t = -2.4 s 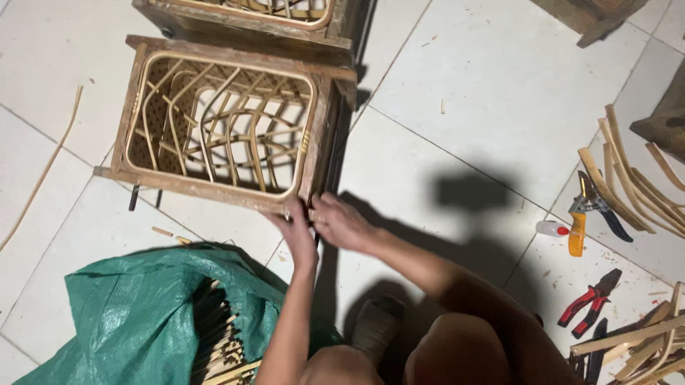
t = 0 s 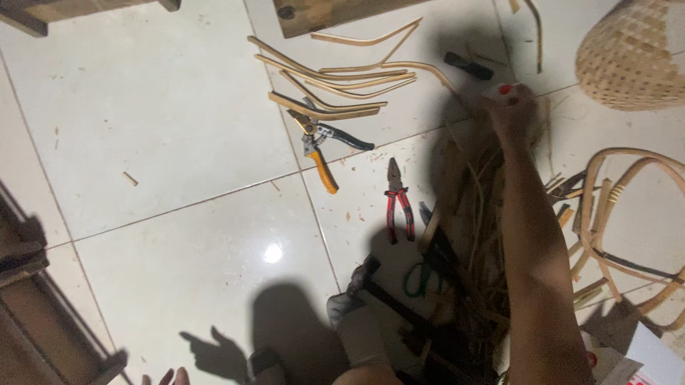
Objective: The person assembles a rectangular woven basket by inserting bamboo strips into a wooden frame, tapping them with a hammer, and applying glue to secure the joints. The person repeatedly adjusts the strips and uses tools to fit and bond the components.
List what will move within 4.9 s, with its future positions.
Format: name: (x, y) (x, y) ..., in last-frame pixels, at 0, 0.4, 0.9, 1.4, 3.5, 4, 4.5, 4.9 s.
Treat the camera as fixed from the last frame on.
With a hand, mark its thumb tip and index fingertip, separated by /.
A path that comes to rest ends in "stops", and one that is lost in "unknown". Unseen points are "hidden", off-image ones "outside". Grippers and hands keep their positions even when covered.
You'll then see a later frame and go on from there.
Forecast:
woven basket in wooden frame: (337, 11) (337, 11) (337, 11) (337, 11) outside (306, 50) (243, 181) (198, 223)
glue bottle with red cap: (505, 93) (482, 99) stops
bunch of curved bamboo strips: (337, 80) (337, 80) (339, 100) (362, 111) (467, 174) stops
hammer: (387, 297) (387, 297) (387, 297) (387, 297) (387, 297) (387, 297) (387, 297) (360, 303)
left hand: (182, 361)/(141, 371) (192, 361)/(150, 371) (196, 362)/(159, 366) (198, 356)/(160, 360) (189, 346)/(173, 338) (164, 326)/(149, 308) (228, 335)/(197, 316) (232, 355)/(200, 348)
right hand: (487, 98)/(501, 100) (347, 70)/(369, 41) (346, 135)/(355, 84) (363, 153)/(373, 103) (280, 20)/outside (276, 164)/(295, 150) (291, 319)/(284, 295) (370, 304)/(374, 291)

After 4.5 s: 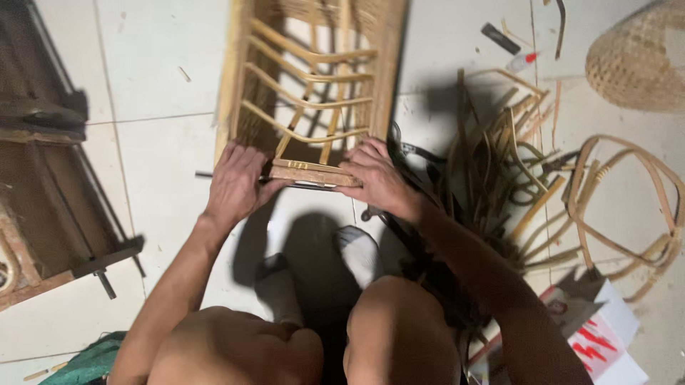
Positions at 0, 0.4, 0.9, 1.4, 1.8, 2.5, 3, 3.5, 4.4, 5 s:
woven basket in wooden frame: (312, 80) (266, 106) (284, 109) (285, 104) (270, 108) (268, 110) (265, 115) (263, 112) (273, 128) (274, 123)
hammer: (387, 222) (389, 213) (445, 206) (391, 144) (379, 105) (331, 21) (252, 6) (185, 100) (312, 205) (364, 200)
left hand: (290, 183)/(268, 159) (285, 208)/(260, 194) (280, 204)/(290, 180) (278, 203)/(290, 178) (267, 232)/(281, 205) (217, 168)/(210, 157) (214, 165)/(208, 158) (217, 196)/(210, 185) (258, 246)/(210, 204) (272, 222)/(263, 196)
right hand: (338, 194)/(339, 168) (396, 216)/(402, 205) (433, 219)/(433, 219) (398, 162)/(394, 141) (395, 123)/(389, 105) (344, 26)/(334, 17) (255, 6)/outside (193, 111)/(181, 95) (322, 223)/(311, 199) (386, 218)/(378, 192)

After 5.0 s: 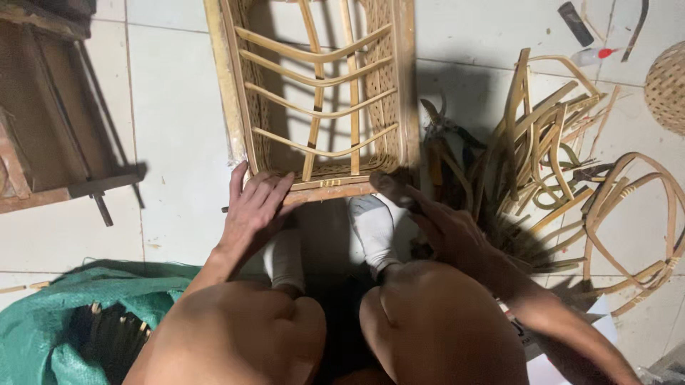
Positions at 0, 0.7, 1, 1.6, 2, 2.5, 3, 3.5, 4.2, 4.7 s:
woven basket in wooden frame: (319, 91) (326, 89) (308, 86) (307, 86) (312, 96) (314, 80) (309, 81) (311, 74) (295, 74) (295, 90)
hammer: (396, 192) (324, 214) (442, 211) (424, 216) (426, 224) stops
red-handled pliers: (444, 213) (444, 213) (444, 213) (444, 213) (444, 213) (489, 251) (272, 9) outside (333, 9) outside
left hand: (295, 198)/(291, 171) (303, 213)/(238, 163) (289, 201)/(298, 180) (299, 209)/(294, 179) (299, 207)/(299, 182) (278, 166)/(280, 154) outside outside outside outside
right hand: (418, 220)/(416, 190) (353, 236)/(336, 216) (433, 246)/(436, 223) (425, 232)/(431, 215) (430, 224)/(457, 202) (482, 239)/(477, 217) (286, 37)/(280, 47) (276, 8)/(278, 23) (334, 29)/(326, 42) (336, 7)/(340, 29)

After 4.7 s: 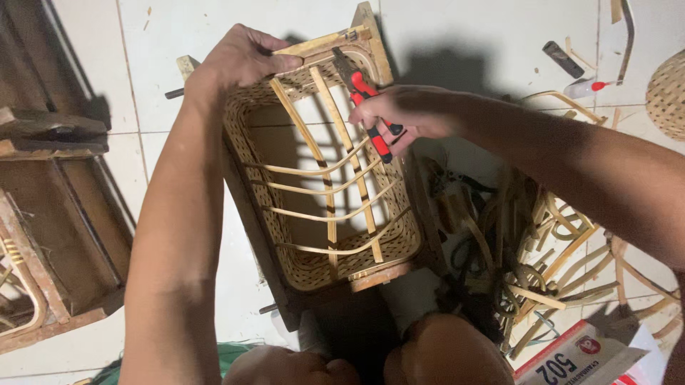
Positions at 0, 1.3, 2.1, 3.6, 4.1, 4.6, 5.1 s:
woven basket in wooden frame: (319, 171) (310, 169) (328, 167) (309, 184) (318, 174) (312, 158) (312, 157)
glue bottle with red cap: (583, 88) hidden hidden (592, 83) (326, 90) (277, 62) (273, 60)
red-handled pliers: (365, 104) (442, 102) stops
left hand: (295, 66)/(285, 53) (277, 82)/(301, 59) (277, 86)/(287, 67) (237, 210)/(229, 194) (236, 134)/(187, 115) stops
right hand: (358, 116)/(358, 123) (320, 96)/(324, 98) (316, 82)/(318, 61) (602, 71)/(615, 74) (322, 111)/(319, 85) (272, 66)/(267, 53) (270, 60)/(258, 51)

